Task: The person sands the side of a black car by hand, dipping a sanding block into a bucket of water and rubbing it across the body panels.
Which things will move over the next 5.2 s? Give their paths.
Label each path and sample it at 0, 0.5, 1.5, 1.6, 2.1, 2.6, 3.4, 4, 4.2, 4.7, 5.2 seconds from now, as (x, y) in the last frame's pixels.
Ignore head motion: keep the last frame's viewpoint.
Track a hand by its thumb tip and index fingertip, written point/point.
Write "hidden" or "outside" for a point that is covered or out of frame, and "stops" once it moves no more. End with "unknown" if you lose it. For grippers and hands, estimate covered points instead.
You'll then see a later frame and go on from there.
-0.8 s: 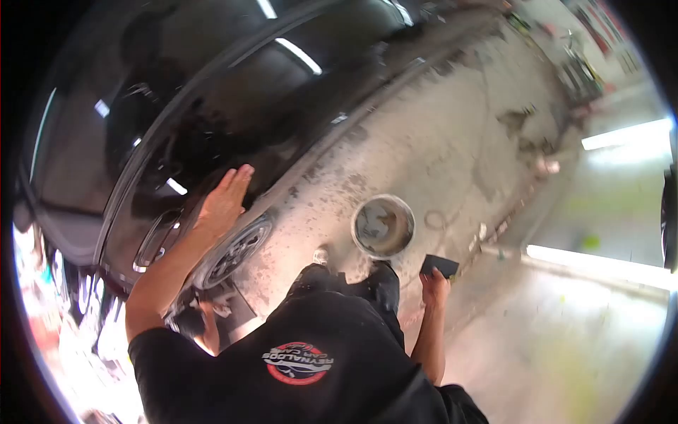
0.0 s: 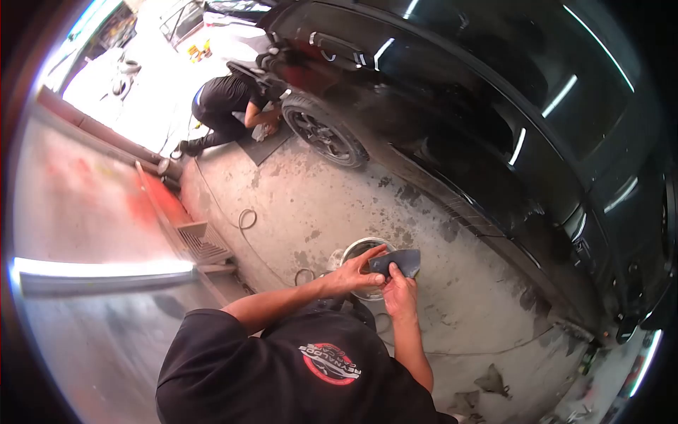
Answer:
dark gray sanding block: (395, 263) (382, 272) (376, 261) (374, 268) (351, 287) (392, 186) (442, 141) (419, 120) (393, 95) (395, 95) (429, 116)
left hand: (383, 279)/(384, 247) (378, 265)/(390, 261) (370, 252)/(373, 245) (367, 263)/(371, 255) (342, 285)/(344, 276) (394, 189)/(385, 182) (464, 147)/(443, 134) (441, 128)/(420, 115) (406, 100)/(387, 92) (411, 103)/(396, 92) (450, 129)/(436, 111)
right hand: (393, 264)/(389, 258) (394, 277)/(394, 273) (507, 217)/(507, 210) (515, 199)/(513, 191) (516, 135)/(515, 113) (523, 152)/(516, 123) (536, 170)/(534, 148) stops

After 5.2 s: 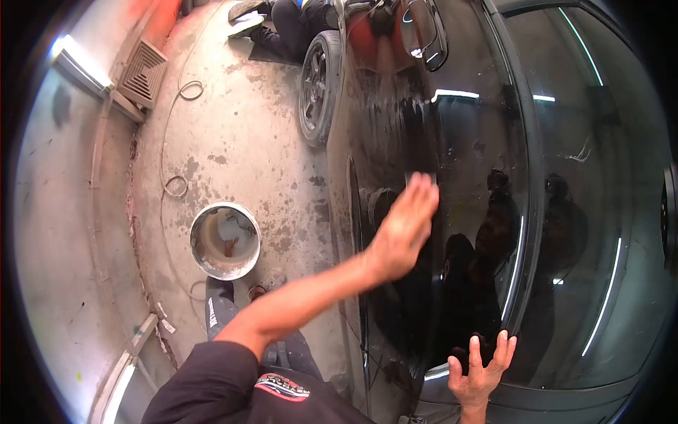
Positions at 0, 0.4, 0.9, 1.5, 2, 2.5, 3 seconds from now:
dark gray sanding block: (421, 187) (426, 159) (419, 174) (382, 229) (371, 198) (359, 142) (376, 126)
left hand: (424, 225)/(435, 191) (430, 197)/(440, 163) (431, 213)/(425, 173) (394, 246)/(380, 215) (384, 216)/(368, 191) (367, 148)/(356, 136) (383, 143)/(372, 119)

